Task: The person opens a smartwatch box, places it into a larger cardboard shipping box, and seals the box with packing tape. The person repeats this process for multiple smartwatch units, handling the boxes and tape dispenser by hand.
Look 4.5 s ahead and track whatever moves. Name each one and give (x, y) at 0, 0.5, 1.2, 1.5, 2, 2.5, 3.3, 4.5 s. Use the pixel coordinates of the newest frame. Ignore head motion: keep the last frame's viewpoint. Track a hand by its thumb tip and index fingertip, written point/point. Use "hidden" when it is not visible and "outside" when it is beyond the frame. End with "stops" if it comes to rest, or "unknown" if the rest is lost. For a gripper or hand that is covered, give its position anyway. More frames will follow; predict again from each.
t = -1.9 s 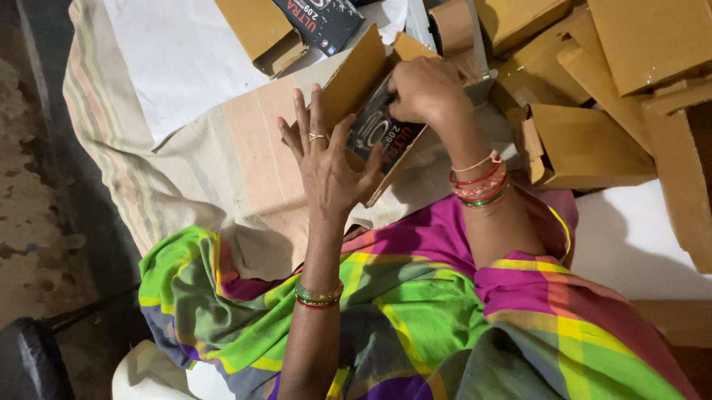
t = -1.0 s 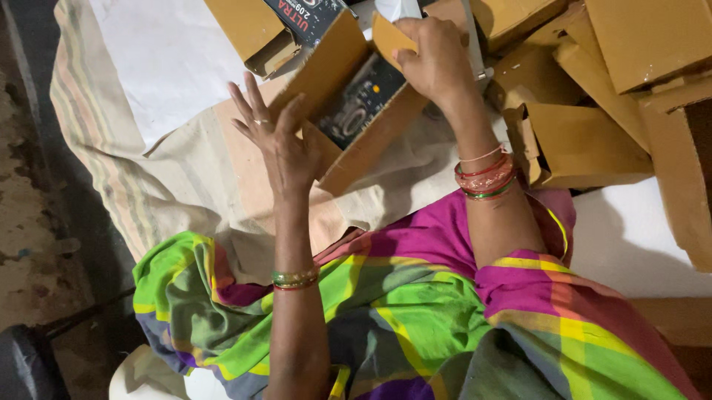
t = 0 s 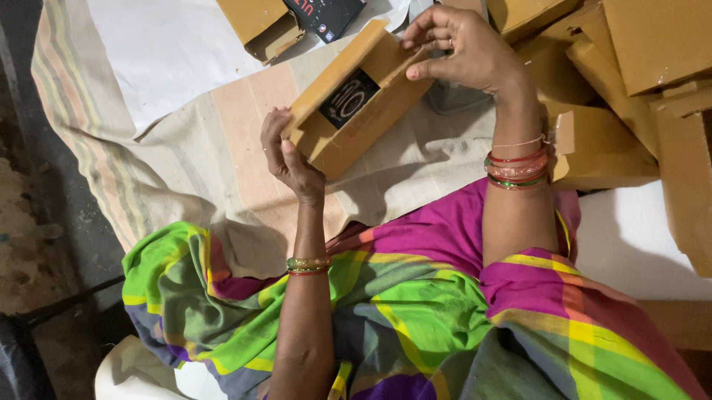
brown cardboard shipping box: (356, 100) (354, 99) (358, 97) (357, 96) (355, 90) (352, 89) (346, 86) (338, 82)
strip of brown packing tape: hidden hidden hidden hidden hidden (467, 55) (472, 61) (367, 82)
small cardboard box with taped flap: (601, 147) (601, 147) (601, 147) (601, 147) (601, 147) (601, 147) (587, 148) (583, 155)
left hand: (290, 141)/(288, 122) (321, 136)/(311, 119) (315, 127)/(313, 119) (314, 126)/(316, 120) (400, 128)/(347, 86) (382, 125)/(346, 80) (378, 111)/(339, 73) (357, 108)/(283, 64)
right hand: (407, 82)/(402, 39) (398, 84)/(394, 49) (398, 73)/(392, 52) (393, 64)/(395, 57) (396, 61)/(395, 52) (483, 20)/(498, 39) (487, 62)/(488, 55) (384, 70)/(381, 70)

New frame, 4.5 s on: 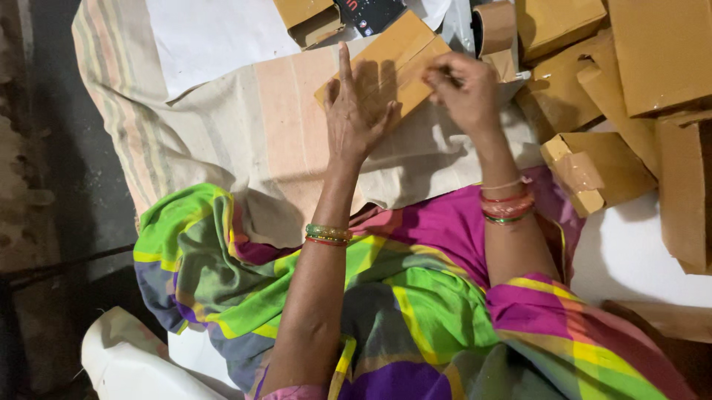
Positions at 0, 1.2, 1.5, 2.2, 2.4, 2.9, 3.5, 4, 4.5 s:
strip of brown packing tape: (414, 78) (387, 76) (385, 78) (396, 76) stops
left hand: (396, 104)/(338, 50) (400, 110)/(338, 52) (393, 113)/(366, 61) (396, 110)/(358, 69) (395, 110)/(357, 67) (395, 111)/(360, 67) (391, 108)/(368, 65) (391, 107)/(360, 63) (407, 132)/(382, 70)
right hand: (430, 70)/(427, 70) (385, 81)/(442, 13) (389, 64)/outside (393, 66)/(458, 9) (381, 98)/(437, 19) (394, 73)/(453, 14) (443, 32)/(496, 4) (392, 62)/(454, 15) (433, 37)/(447, 55)

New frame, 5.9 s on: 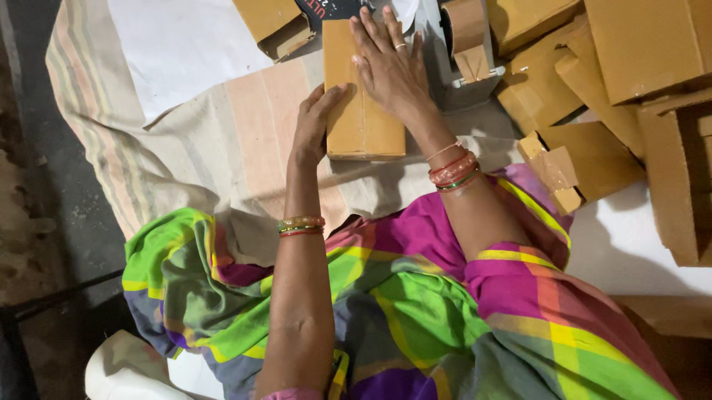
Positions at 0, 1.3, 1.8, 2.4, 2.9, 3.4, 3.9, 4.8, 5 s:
brown cardboard shipping box: (364, 89) (367, 93) (384, 102) (351, 84) (341, 82) (344, 86) (344, 84) (352, 82) (254, 40)
left hand: (339, 86)/(346, 82) (336, 82)/(345, 80) (349, 106)/(369, 108) (336, 106)/(288, 84) (362, 91)/(301, 70) (327, 89)/(273, 72) (325, 87)/(266, 91) (297, 98)/(271, 90) (216, 87)/(202, 88)
right hand: (358, 59)/(357, 17) (349, 144)/(358, 82) (433, 76)/(426, 24) (366, 58)/(392, 16) (373, 65)/(384, 28) (342, 90)/(389, 28) (393, 42)/(401, 48) (430, 39)/(421, 57) (435, 40)/(417, 51)

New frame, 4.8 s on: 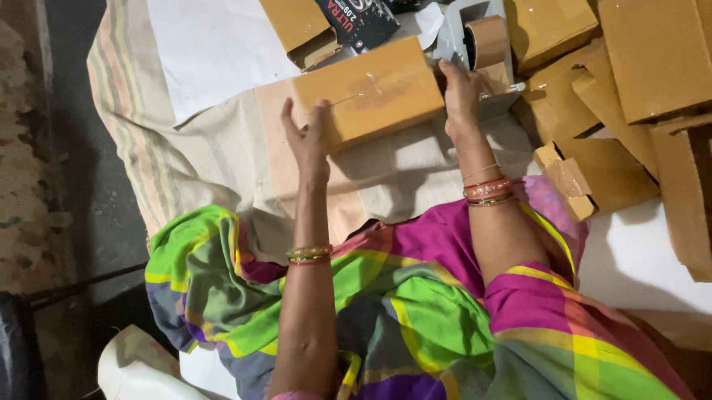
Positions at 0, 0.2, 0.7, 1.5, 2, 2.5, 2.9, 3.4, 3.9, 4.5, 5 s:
brown cardboard shipping box: (369, 93) (279, 50) (190, 55) stops
black smartwatch box: (359, 19) (359, 19) (359, 19) (354, 3) (384, 82) (382, 91) (392, 77) (426, 64) (396, 80) (390, 99) (390, 99)
white plastic tray: hidden hidden hidden hidden hidden hidden (374, 110) (362, 101) (352, 104) (331, 102) (346, 80)
smartwatch body: hidden hidden hidden hidden hidden hidden (344, 76) (325, 77) (314, 82) (311, 96) (309, 107)
black ribbed watch strap: hidden hidden hidden hidden hidden hidden (393, 100) (380, 94) (370, 100) (362, 115) (355, 127)
black ribbed watch strap with buckle: hidden hidden hidden hidden hidden hidden hidden (384, 97) (374, 103) (371, 116) (369, 128)
white charging cable: hidden hidden hidden hidden hidden hidden hidden hidden (353, 130) (363, 117) (371, 106)
white paper leaflet: hidden hidden hidden hidden hidden hidden (377, 115) (366, 119) (352, 137) (365, 112) (354, 107)
left hand: (317, 106)/(292, 98) (241, 93)/(226, 94) (252, 64)/(227, 57) (343, 6)/(346, 12) (360, 105)/(379, 109) (370, 109)/(364, 89) (351, 111)/(356, 90) (335, 110)/(340, 96) (326, 117)/(331, 100) (302, 119)/(324, 93) (301, 119)/(324, 95)
right hand: (447, 55)/(437, 72) (452, 56)/(434, 66) (422, 74)/(422, 66) (424, 66)/(431, 52) (378, 126)/(400, 72) (390, 125)/(395, 77) (403, 101)/(398, 72) (419, 84)/(427, 48) (411, 79)/(412, 82) (387, 101)/(386, 84) (412, 77)/(411, 61)

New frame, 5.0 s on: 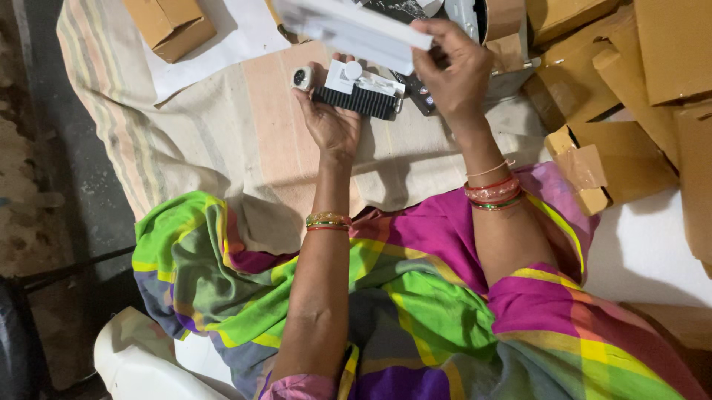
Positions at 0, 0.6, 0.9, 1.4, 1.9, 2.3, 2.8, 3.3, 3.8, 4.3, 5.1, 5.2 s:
white plastic tray: (354, 28) (418, 33) (404, 34) (404, 34) (404, 34) (404, 34) (404, 34) (364, 38) (340, 57) stops
black ribbed watch strap: (352, 102) (360, 110) (361, 118) (333, 126) (326, 121) (325, 105) (420, 25) (373, 84) (414, 24) (356, 11) (345, 70) (346, 72)
black ribbed watch strap with buckle: (367, 103) (375, 111) (377, 119) (347, 129) (341, 124) (333, 108) (421, 19) (379, 84) (417, 18) (364, 13) (373, 71) (375, 68)
white charging cable: (369, 79) (379, 87) (376, 98) (368, 107) stops
white paper leaflet: (350, 80) (354, 87) (352, 98) (330, 103) (328, 98) (328, 95) (341, 105) stops
left hand: (293, 93)/(318, 66) (315, 91)/(322, 62) (355, 108)/(330, 74) (329, 114)/(308, 76) (311, 100)/(308, 74) (306, 96)/(308, 73) (316, 95)/(311, 72) (324, 102)/(309, 72) stops
right hand: (416, 45)/(415, 26) (461, 40)/(463, 22) (439, 48)/(441, 32) (372, 119)/(373, 98) (347, 144)/(352, 113) (348, 123)/(355, 110) (426, 32)/(437, 7) (403, 79)/(391, 76) (413, 24)/(421, 6) (384, 23)/(384, 7) (369, 84)/(370, 71) (373, 81)/(370, 57)

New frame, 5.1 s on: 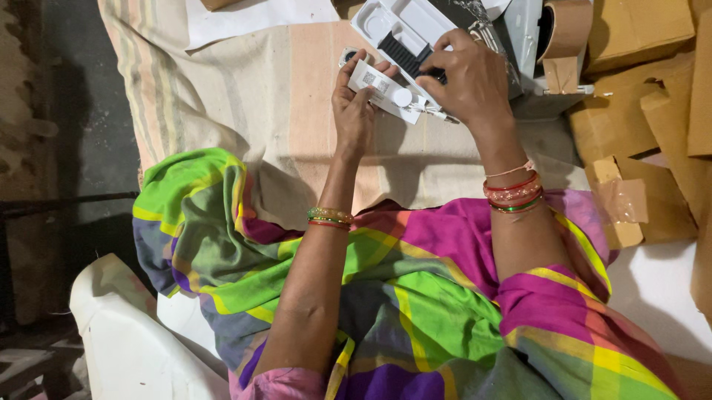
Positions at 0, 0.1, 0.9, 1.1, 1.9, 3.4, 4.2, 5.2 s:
smartwatch body: (348, 57) (348, 57) (348, 57) (348, 57) (348, 57) (348, 57) (348, 57) (370, 65)
black ribbed watch strap: (407, 59) (408, 61) (421, 66) stops
black ribbed watch strap with buckle: (432, 67) (435, 64) (449, 36) (440, 42) (417, 59) (424, 69) stops
white charging cable: (417, 103) (418, 104) (421, 106) (421, 106) (421, 107) (407, 128) (439, 48) (438, 33)
white paper leaflet: (385, 91) (386, 92) (388, 92) (388, 93) (390, 93) (372, 94) (375, 109) (364, 96)
left hand: (371, 88)/(364, 53) (371, 87)/(365, 53) (372, 89)/(367, 53) (374, 89)/(368, 53) (375, 88)/(369, 53) (358, 85)/(346, 52) (362, 92)/(361, 65) (381, 77)/(353, 64)
right hand: (425, 79)/(430, 65) (429, 77)/(433, 52) (443, 30)/(448, 18) (435, 51)/(420, 43) (430, 78)/(442, 64) (423, 125)/(423, 124) (459, 30)/(474, 21) (446, 49)/(461, 48)

